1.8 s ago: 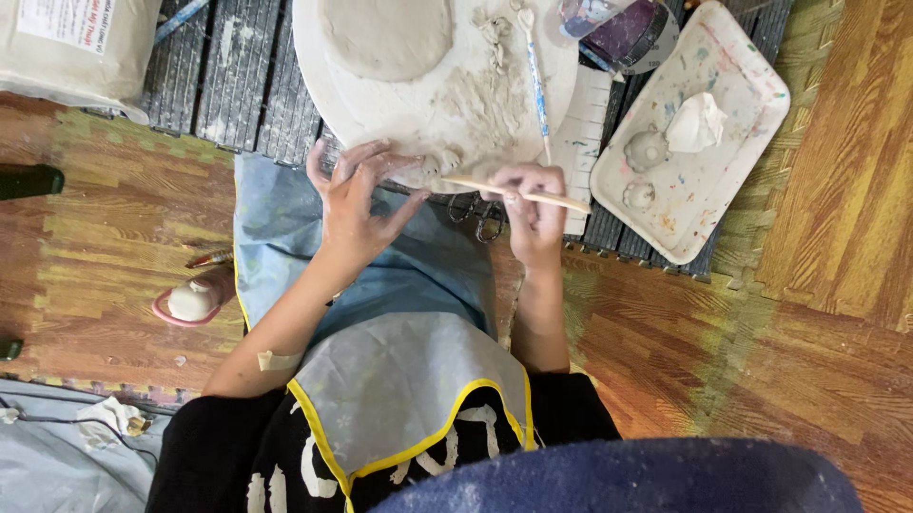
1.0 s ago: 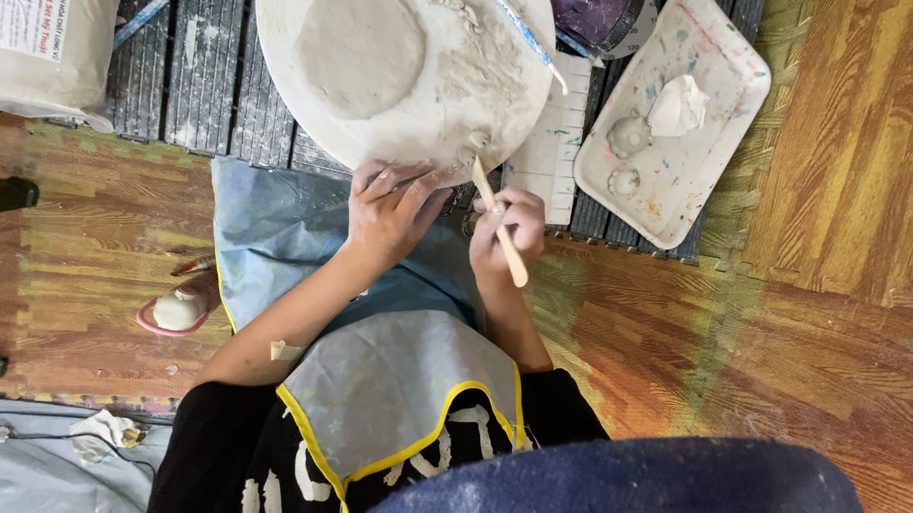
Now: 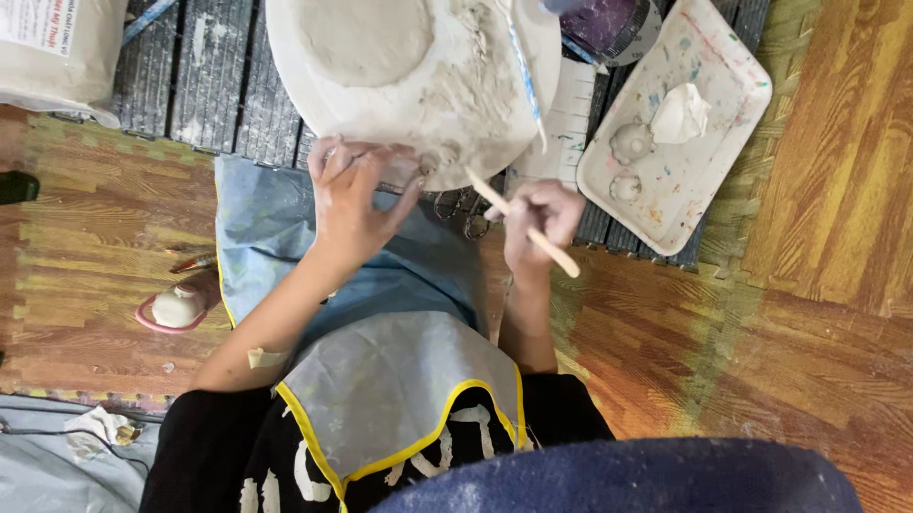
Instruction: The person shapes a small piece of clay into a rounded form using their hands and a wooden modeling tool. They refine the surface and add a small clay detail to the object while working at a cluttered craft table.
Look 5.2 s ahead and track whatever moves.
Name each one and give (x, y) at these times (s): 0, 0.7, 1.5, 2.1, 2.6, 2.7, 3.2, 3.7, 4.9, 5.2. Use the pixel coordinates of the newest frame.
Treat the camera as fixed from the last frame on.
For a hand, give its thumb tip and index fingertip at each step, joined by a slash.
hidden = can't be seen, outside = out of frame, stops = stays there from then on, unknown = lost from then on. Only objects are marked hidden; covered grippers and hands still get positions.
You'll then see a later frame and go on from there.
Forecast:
wooden modeling tool: (522, 222) (531, 224) (250, 79) (263, 94) (263, 94) (263, 94) (263, 94) (263, 94) (534, 223) (526, 221)
small clear spray bottle: (562, 4) (562, 4) outside (461, 176) (468, 182) (470, 178) (552, 110) (506, 28) (483, 22) (483, 22)
left hand: (417, 180)/(404, 156) (413, 185)/(409, 147) (241, 122)/(226, 96) (375, 194)/(374, 166) (384, 193)/(379, 166) (385, 195)/(377, 164) (390, 199)/(396, 181) (294, 136)/(239, 106) (422, 214)/(422, 179) (422, 215)/(421, 179)
right hand: (519, 202)/(538, 195) (500, 186)/(519, 192) outside (467, 205)/(419, 165) (472, 197)/(431, 161) (486, 182)/(434, 159) (514, 113)/(588, 53) (467, 46)/outside (514, 211)/(522, 206) (504, 208)/(514, 203)

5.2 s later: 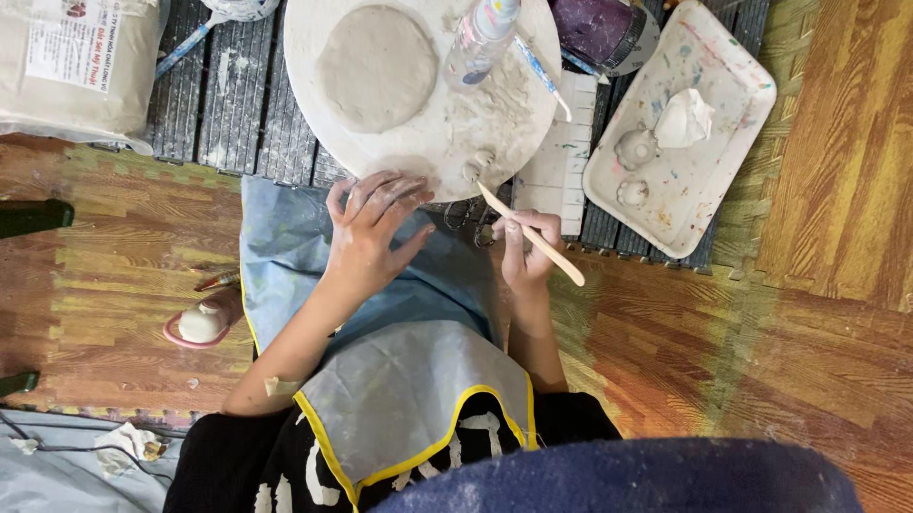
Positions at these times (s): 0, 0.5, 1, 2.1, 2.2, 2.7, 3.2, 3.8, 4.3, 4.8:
wooden modeling tool: (531, 234) (524, 235) (515, 238) (517, 236) (515, 239) (505, 244) (515, 236) (519, 231) (524, 233) (516, 234)
left hand: (429, 230)/(427, 195) (430, 229)/(429, 193) (428, 228)/(429, 192) (420, 224)/(418, 193) (420, 223)/(419, 192) (419, 223)/(416, 191) (419, 223)/(417, 192) (419, 223)/(416, 190) (417, 223)/(415, 192) (419, 208)/(398, 167)
right hand: (510, 221)/(519, 216) (504, 220)/(512, 214) (497, 219)/(506, 213) (496, 218)/(504, 212) (491, 219)/(500, 212) (486, 225)/(493, 219) (493, 216)/(499, 209) (495, 212)/(501, 206) (499, 215)/(504, 207) (494, 221)/(497, 211)

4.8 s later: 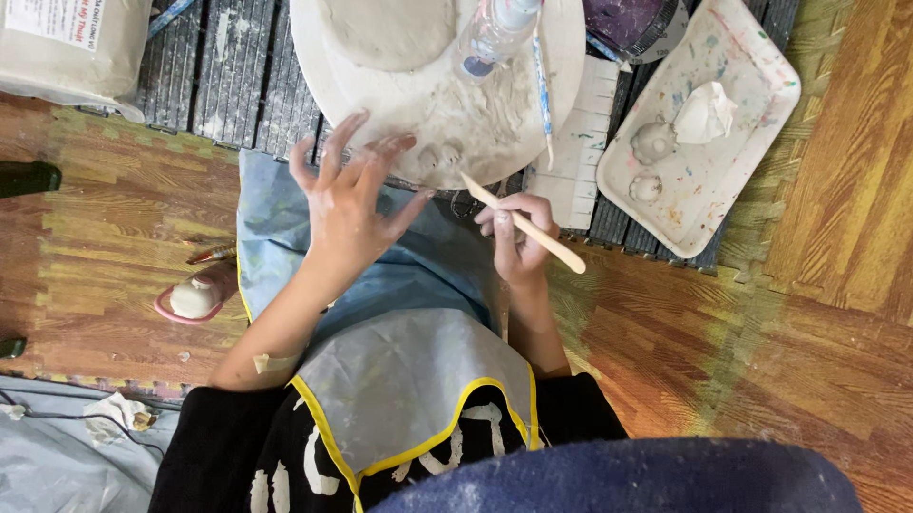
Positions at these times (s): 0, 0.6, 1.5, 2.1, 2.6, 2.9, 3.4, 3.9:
wooden modeling tool: (524, 224) (487, 229) (493, 133) (538, 202) (511, 195) (503, 176) (438, 99) (546, 151)
left hand: (423, 192)/(403, 148) (421, 198)/(407, 163) (431, 204)/(421, 175) (430, 202)/(415, 176) (429, 202)/(415, 174) (427, 201)/(416, 174) (426, 201)/(412, 173) (423, 198)/(406, 167)
right hand: (501, 209)/(505, 199) (465, 210)/(472, 204) (465, 143)/(470, 144) (520, 184)/(515, 178) (489, 182)/(490, 180) (475, 163)/(480, 164) (428, 122)/(428, 119) (518, 152)/(513, 156)

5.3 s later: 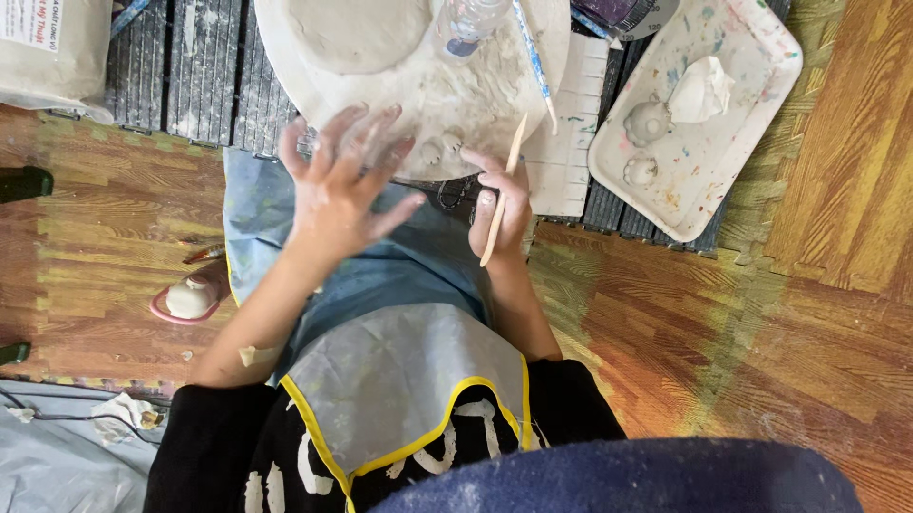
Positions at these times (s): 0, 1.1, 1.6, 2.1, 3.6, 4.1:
wooden modeling tool: (502, 192) (490, 195) (467, 219) (463, 219) (461, 214) (470, 202)
left hand: (422, 194)/(405, 140) (421, 193)/(389, 156) (401, 193)/(360, 145) (400, 195)/(364, 152) (410, 203)/(391, 162) (406, 199)/(384, 158)
right hand: (485, 188)/(487, 176) (464, 189)/(476, 177) (446, 214)/(462, 204) (438, 207)/(453, 199) (446, 193)/(455, 193) (457, 183)/(466, 183)

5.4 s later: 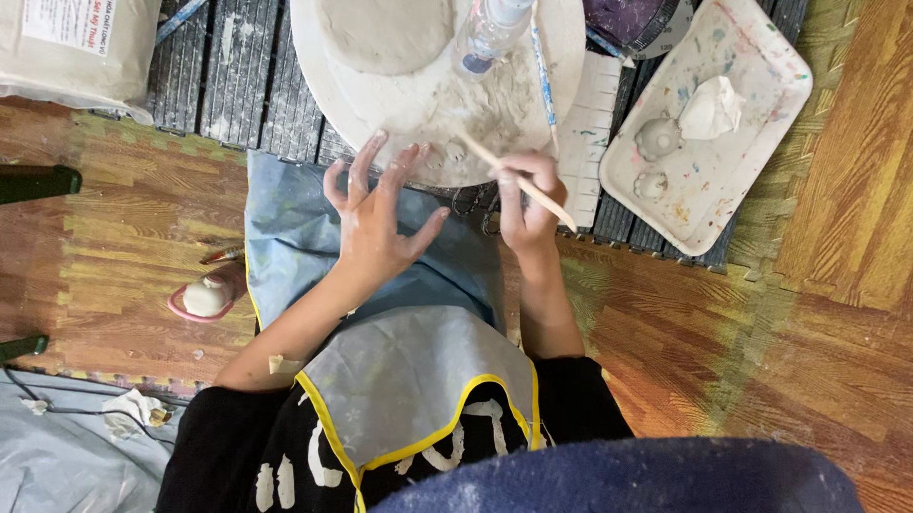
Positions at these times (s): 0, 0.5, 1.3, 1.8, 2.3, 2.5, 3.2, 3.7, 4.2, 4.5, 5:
wooden modeling tool: (518, 180) (496, 232) (495, 230) (532, 214) (525, 213) (515, 214) (574, 169) (562, 42) (547, 23) (556, 24) (556, 24)
round white sculpting turntable: (437, 44) (432, 42) (452, 57) stops
two-ball clay figure: hidden hidden hidden hidden hidden hidden hidden outside outside (328, 103) (344, 131)
left hand: (442, 213)/(415, 153) (440, 213)/(424, 161) (445, 212)/(427, 163) (438, 206)/(419, 165) (439, 210)/(419, 171) (452, 217)/(432, 178) (343, 149)/(318, 113) (459, 4)/outside outside (343, 150)/(288, 45) (385, 173)/(343, 88)
right hand: (505, 170)/(505, 164) (484, 213)/(495, 207) (484, 209)/(492, 201) (525, 199)/(525, 189) (520, 203)/(521, 189) (510, 205)/(511, 191) (567, 149)/(561, 133) (569, 60)/(534, 23) (558, 113)/(563, 87) (471, 198)/(476, 156) (439, 172)/(449, 151)

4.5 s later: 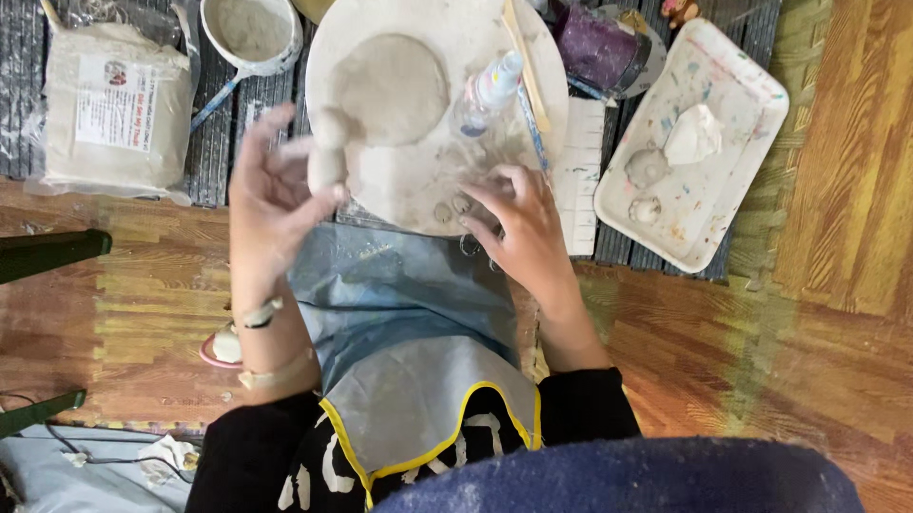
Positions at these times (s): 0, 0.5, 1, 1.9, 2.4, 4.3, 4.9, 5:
wooden modeling tool: (525, 64) (525, 64) (525, 64) (525, 64) (527, 43) (504, 199) (483, 217) (497, 216)
two-ball clay figure: (328, 151) (341, 175) (352, 172) (377, 178) (365, 182) (390, 8) stops
left hand: (343, 190)/(293, 106) (383, 207)/(342, 136) (366, 197)/(334, 138) (391, 208)/(359, 151) (380, 208)/(347, 150) (380, 24)/outside (450, 197)/(453, 184) (430, 183)/(430, 165)
right hand: (463, 224)/(464, 186) (432, 203)/(439, 183) (471, 190)/(486, 163) (551, 155)/(559, 132) (534, 71)/(547, 53) (507, 208)/(503, 194) (487, 226)/(487, 217) (499, 225)/(498, 212)

